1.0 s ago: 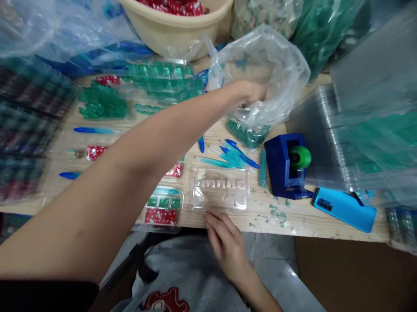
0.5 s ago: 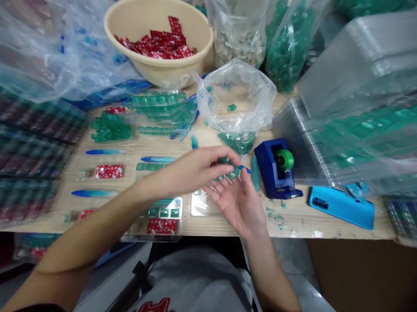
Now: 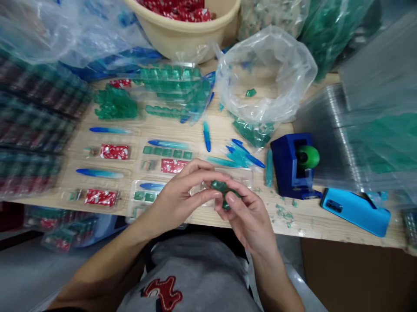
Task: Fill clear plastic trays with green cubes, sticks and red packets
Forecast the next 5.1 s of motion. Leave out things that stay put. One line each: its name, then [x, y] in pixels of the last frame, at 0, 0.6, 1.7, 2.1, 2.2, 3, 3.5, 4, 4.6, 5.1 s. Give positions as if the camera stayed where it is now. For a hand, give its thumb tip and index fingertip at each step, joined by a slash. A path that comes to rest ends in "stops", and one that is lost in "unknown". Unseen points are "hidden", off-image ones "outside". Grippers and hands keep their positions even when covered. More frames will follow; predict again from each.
green cube: hidden hidden hidden hidden hidden [213, 213] [213, 214] [214, 180] [216, 181] [218, 182]
green cube: hidden hidden hidden hidden hidden [230, 215] [228, 217] [227, 215] [229, 205] [230, 201]
left hand: [217, 191]/[229, 180] [207, 233]/[212, 221] [205, 183]/[208, 180] [218, 203]/[225, 192] [220, 205]/[227, 196] [207, 216]/[217, 214] [205, 217]/[206, 221] [213, 181]/[217, 179] [218, 187]/[224, 183] [219, 188]/[226, 179]
right hand: [227, 191]/[223, 181] [213, 222]/[213, 223] [230, 197]/[224, 189] [243, 193]/[221, 184] [239, 196]/[221, 184] [215, 215]/[218, 210] [215, 214]/[216, 217] [222, 196]/[218, 188] [233, 202]/[229, 190] [231, 204]/[232, 190]

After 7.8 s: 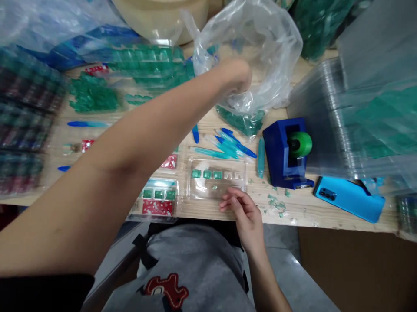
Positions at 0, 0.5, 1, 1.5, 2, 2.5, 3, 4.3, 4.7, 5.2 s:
green cube: hidden hidden [224, 55] [221, 162] [223, 176] [231, 179] [227, 176] [227, 176] [227, 176] [231, 175]
green cube: hidden hidden [226, 80] [231, 178] [253, 199] [245, 199] [236, 217] [238, 177] [238, 177] [242, 173]
right hand: [232, 196]/[228, 190] [232, 197]/[227, 192] [246, 181]/[241, 170] [228, 179]/[225, 156] [252, 200]/[254, 183] [244, 202]/[246, 193] [231, 223]/[240, 214] [288, 217]/[292, 203] [268, 213]/[263, 204] [228, 220]/[221, 205]

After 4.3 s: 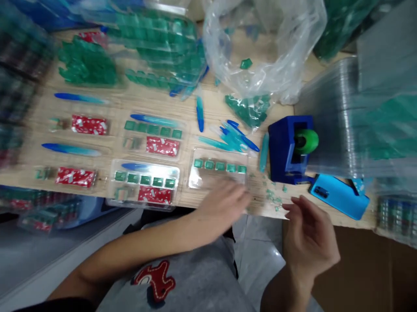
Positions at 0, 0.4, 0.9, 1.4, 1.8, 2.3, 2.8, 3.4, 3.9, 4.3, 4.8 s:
clear plastic tray: [219, 171] [219, 171] [225, 173] [229, 188] [193, 203] [51, 175] [59, 163] stops
green cube: [199, 163] [199, 163] [200, 163] [197, 175] [127, 164] [17, 147] [23, 149] [38, 155] stops
green cube: [210, 165] [210, 165] [212, 164] [213, 176] [146, 168] [43, 155] [41, 152] [51, 157] stops
green cube: [221, 166] [221, 166] [225, 165] [229, 179] [161, 171] [67, 161] [63, 154] [65, 159] stops
green cube: [231, 168] [231, 168] [237, 166] [245, 180] [196, 180] [86, 168] [81, 155] [78, 161] stops
green cube: [242, 170] [242, 170] [248, 166] [262, 182] [219, 181] [102, 172] [99, 155] hidden hidden hidden hidden
left hand: [244, 198]/[248, 196] [221, 188]/[215, 192] [224, 190]/[221, 196] [219, 225]/[228, 220] [169, 209]/[174, 182] outside [25, 165]/[21, 157] [116, 72]/[136, 64] unknown
right hand: [288, 211]/[294, 198] [270, 206]/[266, 197] [230, 211]/[225, 195] [248, 216]/[240, 181] [182, 244]/[194, 190] [96, 170]/[96, 147] [90, 157]/[83, 144] [168, 182]/[162, 171] [208, 210]/[200, 203] [218, 197]/[209, 190] [251, 175]/[248, 164]

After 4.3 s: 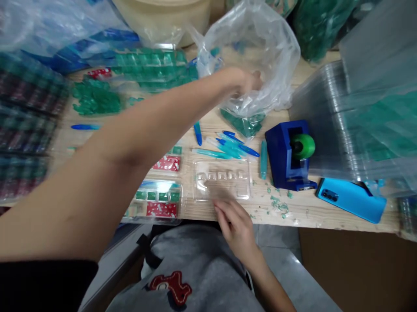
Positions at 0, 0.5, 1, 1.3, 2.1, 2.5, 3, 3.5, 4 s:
green cube: hidden [257, 68] [214, 172] [208, 194] [196, 191] [203, 176] stops
green cube: hidden [246, 98] [223, 183] [222, 196] [222, 201] [230, 195] [219, 198] [213, 203] [210, 205]
right hand: [218, 210]/[209, 203] [246, 187]/[242, 176] [212, 189]/[217, 166] [210, 195]/[208, 187] [212, 200]/[211, 194] [225, 198]/[224, 186] [219, 204]/[225, 194] [214, 205]/[215, 197] [216, 205]/[210, 201]

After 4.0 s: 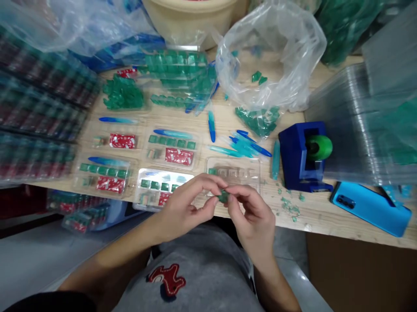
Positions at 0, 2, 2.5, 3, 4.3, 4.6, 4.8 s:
green cube: [223, 197] [223, 173] stops
green cube: hidden hidden hidden hidden [219, 189] [218, 195] [223, 200]
green cube: hidden hidden hidden hidden [236, 193] [238, 202] [242, 209]
right hand: [229, 197]/[224, 193] [237, 199]/[232, 195] [219, 207]/[221, 201] [276, 196]/[255, 174] [225, 201]/[227, 188] [224, 202]/[225, 193] [228, 206]/[223, 201]

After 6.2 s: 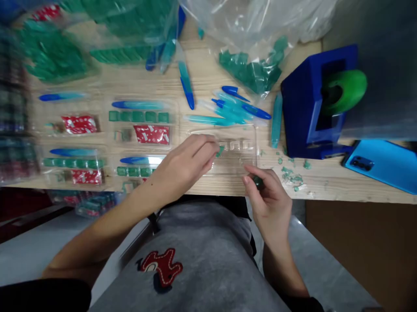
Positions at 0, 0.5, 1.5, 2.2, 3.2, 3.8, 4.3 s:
green cube: [258, 181] [254, 178] [231, 195] [231, 177] [249, 164] [238, 145] [241, 146]
left hand: [212, 156]/[220, 155] [227, 156]/[229, 148] [222, 196]/[229, 195] [225, 178]/[229, 178] [246, 161]/[258, 161] [236, 137]/[237, 137] outside
right hand: [245, 177]/[242, 168] [241, 176]/[240, 162] [228, 200]/[234, 189] [233, 173]/[236, 174] [243, 172]/[255, 157] [239, 152]/[236, 142] [244, 160]/[240, 143]

